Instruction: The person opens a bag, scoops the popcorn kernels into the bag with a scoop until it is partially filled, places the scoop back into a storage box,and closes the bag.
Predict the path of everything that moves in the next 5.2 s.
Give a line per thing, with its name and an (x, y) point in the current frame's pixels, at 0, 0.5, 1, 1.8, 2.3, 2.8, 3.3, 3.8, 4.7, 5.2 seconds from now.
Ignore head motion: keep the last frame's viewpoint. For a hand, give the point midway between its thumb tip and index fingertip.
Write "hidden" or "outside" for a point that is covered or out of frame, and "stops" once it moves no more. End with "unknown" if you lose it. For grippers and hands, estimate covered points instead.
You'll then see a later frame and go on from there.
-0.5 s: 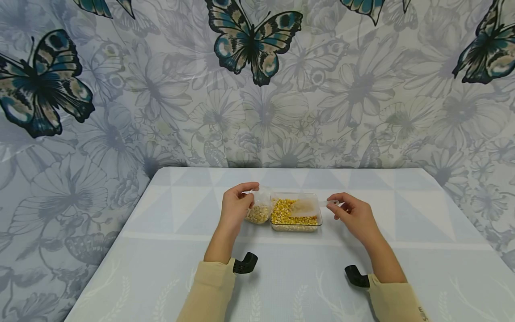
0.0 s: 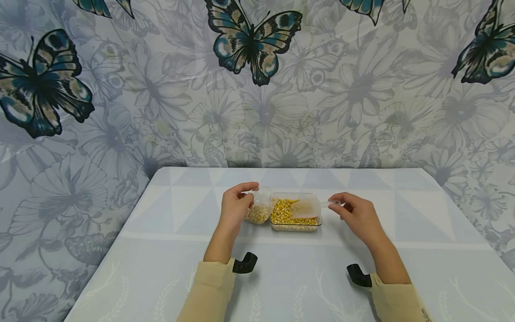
translucent plastic scoop: (307, 208) (304, 210) (302, 210) (302, 210) (302, 209) (301, 205) (304, 198) (301, 194) (295, 196) (295, 197)
right hand: (331, 205) (325, 211) (321, 214) (323, 211) (326, 210) (330, 204) (335, 200) (334, 197) (326, 197) (328, 193)

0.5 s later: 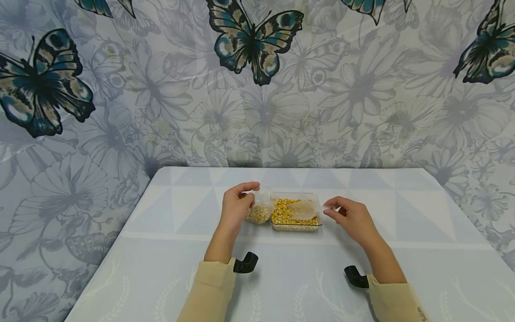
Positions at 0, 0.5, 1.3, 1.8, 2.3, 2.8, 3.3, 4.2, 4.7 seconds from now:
translucent plastic scoop: (305, 210) (303, 210) (303, 210) (303, 209) (302, 205) (305, 198) (302, 194) (295, 196) (296, 197)
right hand: (326, 211) (322, 214) (324, 212) (327, 210) (331, 204) (336, 200) (335, 197) (327, 197) (329, 193)

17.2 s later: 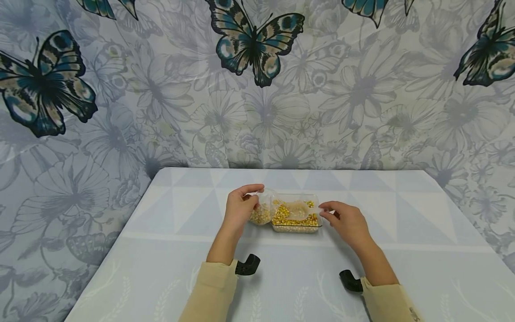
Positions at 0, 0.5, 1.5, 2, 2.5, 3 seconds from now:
translucent plastic scoop: (301, 210) (300, 210) (300, 210) (300, 210) (298, 206) (302, 198)
right hand: (321, 213) (321, 212) (323, 210) (323, 210) (326, 206) (335, 203)

